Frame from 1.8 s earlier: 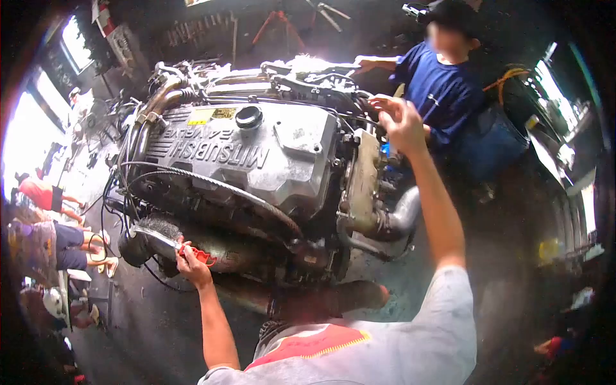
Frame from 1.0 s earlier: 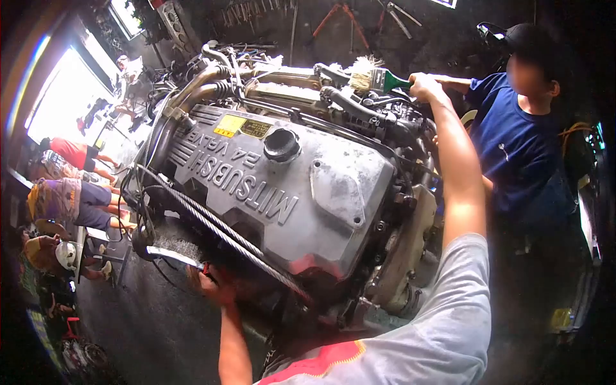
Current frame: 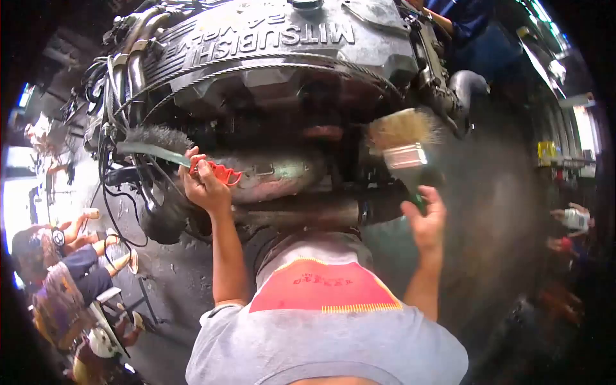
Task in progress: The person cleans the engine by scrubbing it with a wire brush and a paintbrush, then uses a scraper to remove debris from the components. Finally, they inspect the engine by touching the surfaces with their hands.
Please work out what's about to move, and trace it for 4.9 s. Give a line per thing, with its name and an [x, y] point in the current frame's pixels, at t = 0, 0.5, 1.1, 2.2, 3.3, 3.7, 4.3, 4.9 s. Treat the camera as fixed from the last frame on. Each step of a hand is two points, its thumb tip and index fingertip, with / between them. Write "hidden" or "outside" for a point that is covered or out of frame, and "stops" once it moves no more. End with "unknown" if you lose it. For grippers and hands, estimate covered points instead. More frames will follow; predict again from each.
wire brush with red handle: [180, 160] [188, 155] [194, 152] [196, 153] [199, 151] stops
paintbrush with green handle: [406, 158] [352, 127] [312, 128] [342, 121] [343, 128] [364, 152] [339, 125] [363, 117]
left hand: [200, 159]/[201, 151] [207, 159]/[204, 150] [212, 159]/[209, 148] [216, 158]/[215, 150] [213, 153]/[217, 147] [214, 155]/[216, 148] stops
right hand: [404, 201]/[415, 188] [342, 184]/[352, 166] [314, 188]/[320, 184] [322, 176]/[327, 173] [322, 168]/[324, 156] [350, 197]/[360, 185] [326, 171]/[344, 155] [345, 170]/[360, 153]

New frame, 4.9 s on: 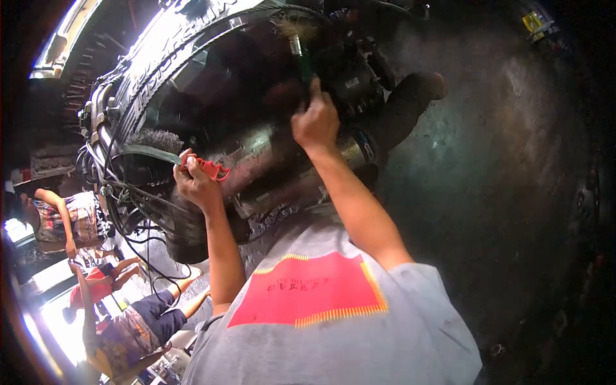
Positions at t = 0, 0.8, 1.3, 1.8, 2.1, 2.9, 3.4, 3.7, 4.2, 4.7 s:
wire brush with red handle: [175, 160] [172, 158] [170, 164] [168, 169] [213, 185] [353, 132] [358, 130] [361, 109] outside outside
paintbrush with green handle: [296, 47] [301, 50] [302, 55] [225, 118] [290, 115] [340, 104] [348, 110] [354, 72] [284, 123] [175, 172]
left hand: [189, 156]/[190, 150] [188, 158]/[187, 152] [187, 161]/[185, 157] [181, 162]/[183, 156] [231, 183]/[234, 172] [364, 136]/[369, 130] [370, 130]/[368, 126] [397, 103]/[378, 101] [340, 156]/[332, 151] [213, 182]/[205, 180]
right hand: [312, 105]/[319, 81] [303, 108]/[307, 104] [320, 105]/[323, 100] [275, 137]/[270, 119] [332, 145]/[331, 132] [375, 130]/[373, 127] [411, 142]/[402, 129] [408, 120]/[399, 116] outside outside

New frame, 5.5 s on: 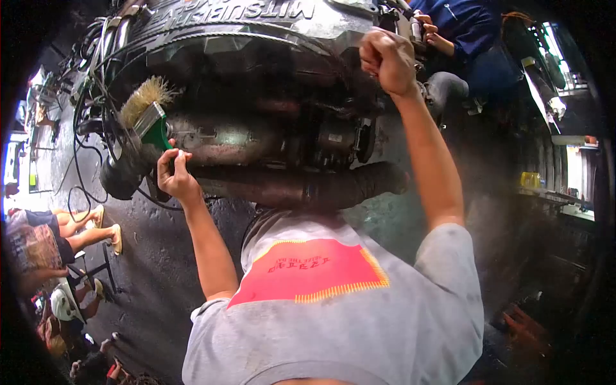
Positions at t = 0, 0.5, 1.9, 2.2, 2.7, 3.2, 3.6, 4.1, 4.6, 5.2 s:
wire brush with red handle: [366, 69] [384, 71] [374, 81] [381, 81] [375, 78] [440, 63] [433, 78] [386, 71] [362, 71] hidden
paintbrush with green handle: [150, 120] [151, 120] [149, 119] [149, 120] [149, 119] [105, 135] [519, 139] stops
left hand: [179, 151]/[177, 146] [177, 151]/[175, 147] [178, 154]/[177, 149] [179, 147]/[178, 143] [179, 152]/[177, 146] [164, 155]/[161, 146] [223, 236]/[205, 240] [302, 274]/[303, 272] [168, 185]/[150, 183] [183, 116]/[155, 109]
right hand: [377, 30]/[371, 50] [421, 29]/[406, 43] [423, 49]/[414, 59] [432, 49]/[422, 56] [429, 42]/[419, 56] [505, 48]/[496, 59] [482, 37]/[468, 48] [382, 15]/[388, 36] [363, 5]/[367, 31] [344, 16]/[353, 39]

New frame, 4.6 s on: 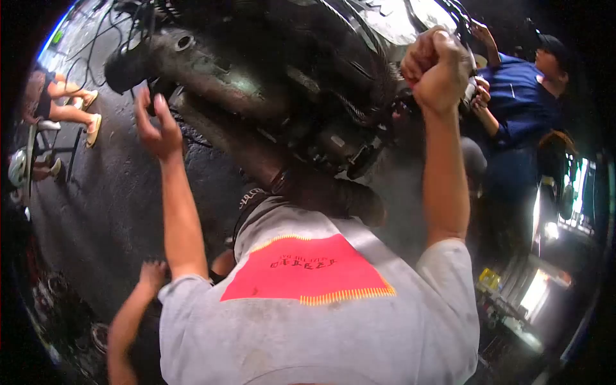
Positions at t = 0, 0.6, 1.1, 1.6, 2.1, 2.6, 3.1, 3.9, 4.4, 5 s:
wire brush with red handle: [404, 85] hidden hidden [473, 260] [447, 247] [446, 228] [458, 216] [421, 154] [429, 237] [417, 222]
left hand: [159, 94]/[145, 83] [213, 38]/[192, 18] [208, 38]/[193, 21] [217, 40]/[184, 24] [229, 85]/[196, 69] [230, 129]/[199, 116] [188, 130]/[163, 121] [204, 45]/[185, 26] [366, 52]/[367, 12] [371, 216]/[376, 195]
right hand: [443, 28]/[431, 52] [418, 26]/[413, 52] [412, 55]/[407, 77] [481, 262]/[465, 251] [454, 241]/[442, 245] [455, 220]/[448, 224] [497, 251]/[483, 244] [454, 192]/[449, 182] [447, 270]/[443, 259] [436, 224]/[434, 224]

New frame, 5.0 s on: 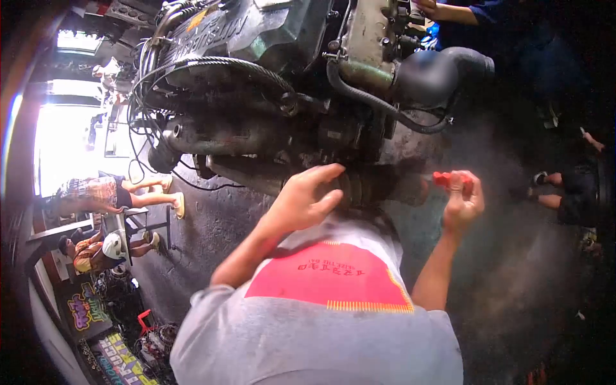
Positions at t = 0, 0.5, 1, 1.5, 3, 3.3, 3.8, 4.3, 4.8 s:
wire brush with red handle: [432, 178] [420, 184] [402, 185] [308, 48] [316, 82] [319, 60] [309, 66] [307, 46] [305, 63]
left hand: [337, 192]/[338, 167] [194, 97]/[184, 85] [223, 32]/[204, 16] [225, 43]/[201, 20] [220, 51]/[204, 24] [220, 51]/[204, 23] [219, 51]/[203, 23] [219, 50]/[204, 24] [219, 44]/[207, 24]
right hand: [457, 170]/[458, 172] [436, 190]/[440, 185] [391, 216]/[402, 199] [308, 67]/[322, 54] [308, 107]/[324, 83] [312, 93]/[329, 71] [303, 93]/[320, 71] [301, 89]/[318, 63] [302, 98]/[318, 72]

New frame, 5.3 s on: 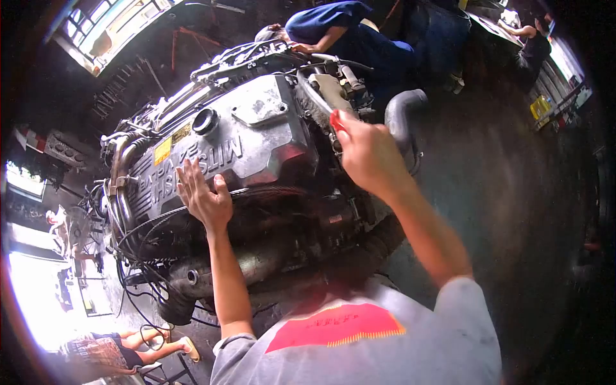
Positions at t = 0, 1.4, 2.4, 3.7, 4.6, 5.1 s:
wire brush with red handle: [327, 110] [296, 102] [296, 96] [302, 102] [295, 95] [305, 106]
right hand: [343, 135]/[342, 121] [298, 125]/[298, 119] [309, 119]/[310, 107] [312, 115]/[315, 110] [306, 112]/[306, 107] [318, 129]/[315, 114]

